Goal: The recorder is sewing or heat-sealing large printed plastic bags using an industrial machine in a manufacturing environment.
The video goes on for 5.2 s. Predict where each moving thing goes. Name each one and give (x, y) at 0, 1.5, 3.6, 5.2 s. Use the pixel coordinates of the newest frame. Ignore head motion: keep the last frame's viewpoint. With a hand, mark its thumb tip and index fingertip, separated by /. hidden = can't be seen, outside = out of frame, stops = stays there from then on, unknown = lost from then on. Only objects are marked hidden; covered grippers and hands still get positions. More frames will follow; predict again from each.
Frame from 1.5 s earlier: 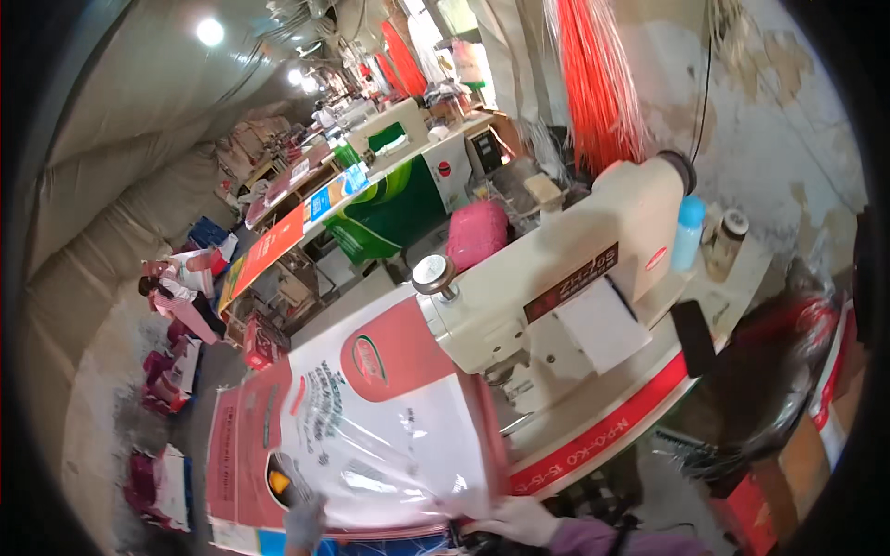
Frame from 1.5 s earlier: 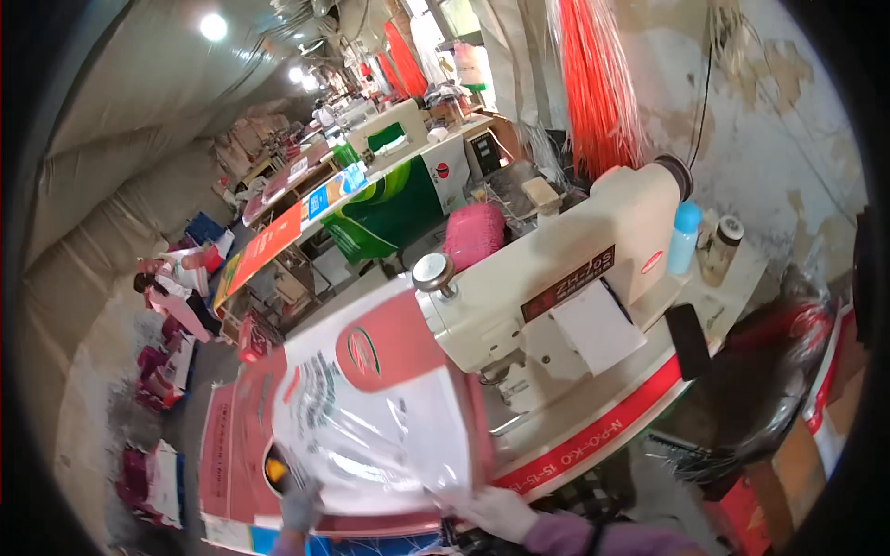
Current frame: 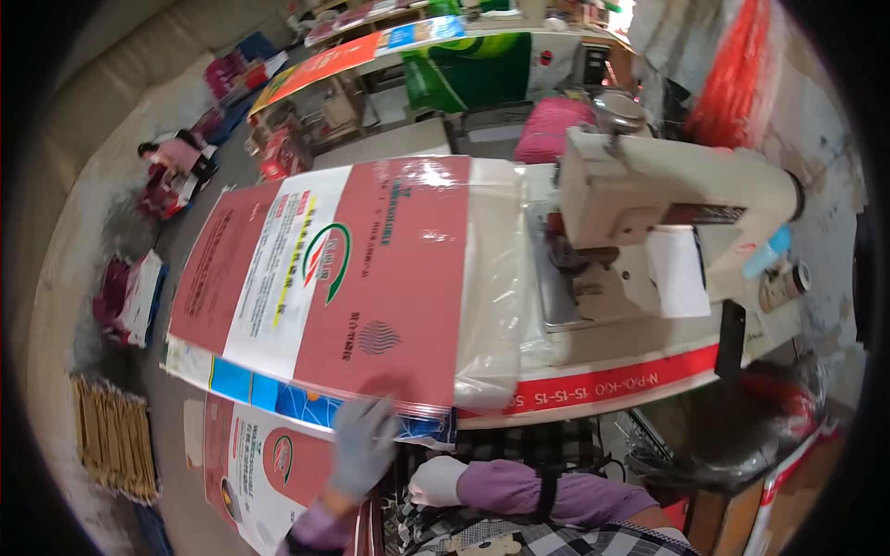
red and white printed plastic bag: (320, 275) (343, 265) (290, 339) (374, 276)
left hand: (401, 427)/(389, 403) (402, 317)/(412, 315) (149, 287)/(147, 274) (483, 474)/(482, 474)
right hand: (418, 500)/(428, 492) (465, 337)/(480, 309) (357, 476)/(339, 458) (450, 403)/(439, 395)

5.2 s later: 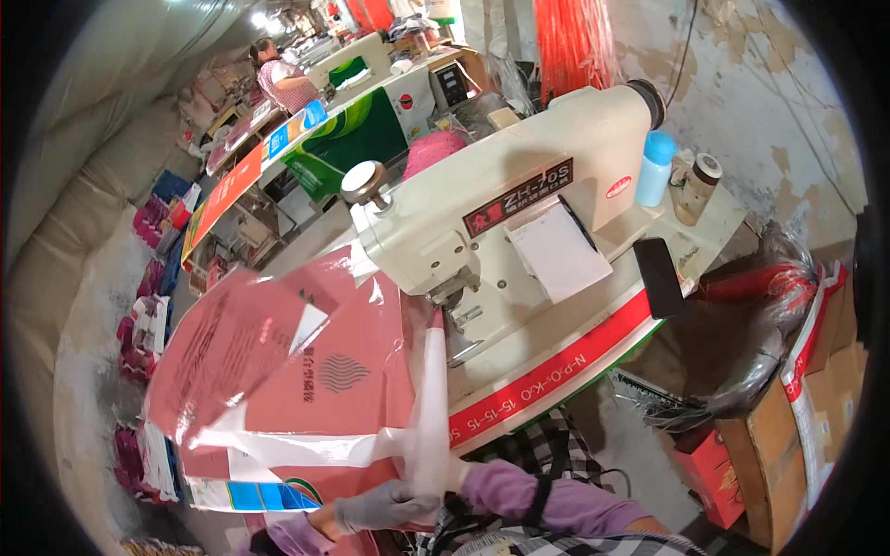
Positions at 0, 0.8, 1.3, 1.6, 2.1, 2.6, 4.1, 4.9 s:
red and white printed plastic bag: (299, 382) (359, 402) (347, 386) (322, 392) (330, 413) (346, 406) (305, 400) (331, 414)
left hand: (430, 507)/(437, 507) (473, 527)/(476, 504) (486, 491)/(478, 484) (444, 474)/(451, 463) (489, 500)/(474, 496) (364, 393)/(362, 386) (468, 382)/(469, 375) (458, 416)/(457, 381)
right hand: (401, 458)/(390, 455) (477, 468)/(479, 423) (445, 366)/(446, 365) (459, 401)/(457, 377) (499, 473)/(486, 452) (480, 427)/(472, 378) (450, 505)/(468, 501) (479, 492)/(498, 495)

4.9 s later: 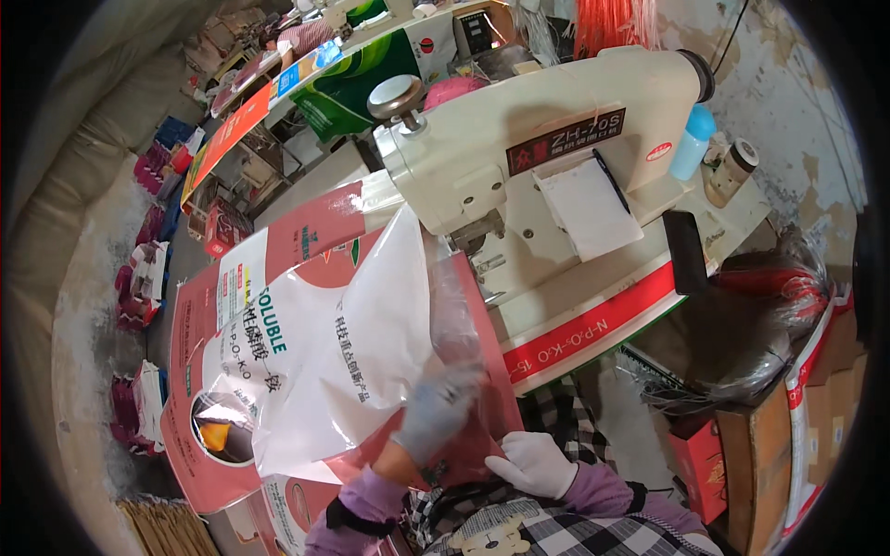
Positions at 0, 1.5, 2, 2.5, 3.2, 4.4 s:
red and white printed plastic bag: (331, 368) (285, 371) (279, 554) (273, 519) stops
red and white printed plastic bag: (264, 264) (264, 264) (264, 264) (264, 264) (230, 334) (240, 334)
left hand: (467, 374)/(470, 335) (266, 468)/(287, 456) outside (334, 541)/(318, 533) (392, 340)/(394, 339) (365, 384)/(354, 383)
right hand: (486, 461)/(504, 465) (381, 383)/(383, 361) (343, 487)/(315, 480) (400, 501)/(402, 494) (399, 352)/(411, 347) (365, 390)/(366, 383)

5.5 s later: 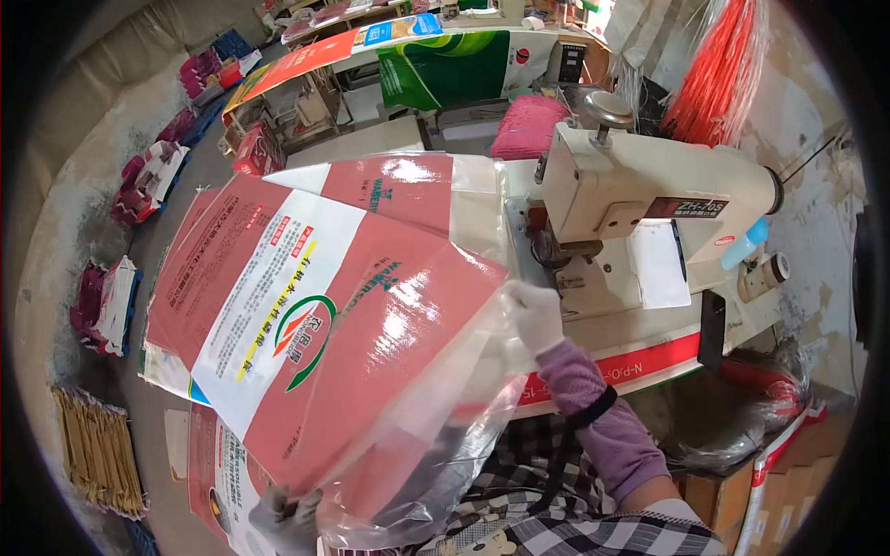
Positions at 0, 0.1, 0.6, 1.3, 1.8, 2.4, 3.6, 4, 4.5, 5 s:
red and white printed plastic bag: (317, 341) (319, 342) (273, 334) (415, 331) (362, 245) (371, 258) (369, 292) (337, 270) (347, 261) (356, 233)
left hand: (307, 497)/(295, 490) (310, 503)/(297, 493) (219, 203)/(224, 181) (496, 236)/(503, 223) (432, 383)/(424, 376) (566, 388)/(568, 384) (497, 299)/(500, 286) (523, 413)/(528, 400) (506, 374)/(508, 364) (566, 328)/(571, 299)
right hand: (504, 306)/(498, 294) (508, 297)/(505, 286) (437, 470)/(428, 445) (560, 455)/(557, 431) (500, 342)/(496, 332) (543, 385)/(540, 345) (513, 394)/(548, 344) (516, 314)/(521, 298) (532, 421)/(533, 390) (519, 316)/(528, 283)

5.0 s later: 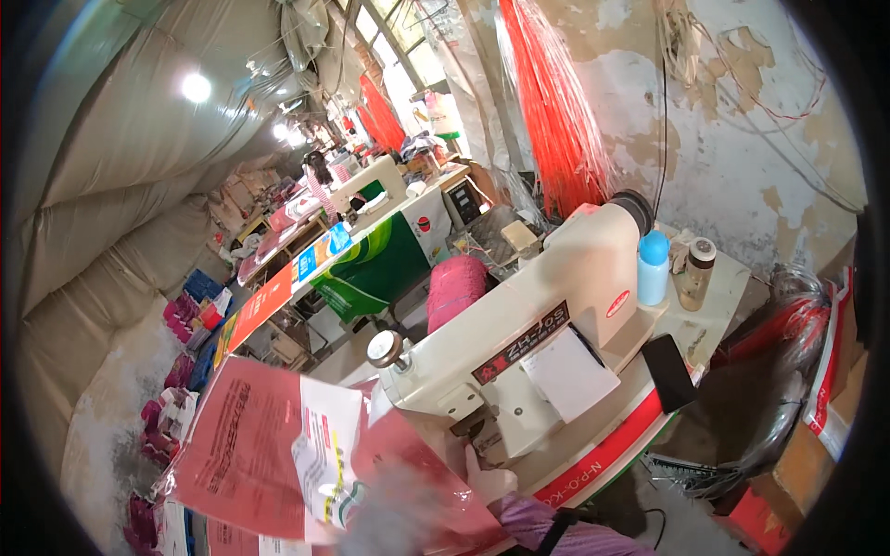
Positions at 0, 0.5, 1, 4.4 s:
red and white printed plastic bag: (334, 459) (321, 464) (367, 519) hidden
left hand: (417, 503)/(423, 480) (255, 396)/(253, 402) (426, 548)/(416, 525) outside/(339, 553)
right hand: (474, 472)/(470, 444) (444, 554)/(440, 541) outside (676, 261)/(686, 242)

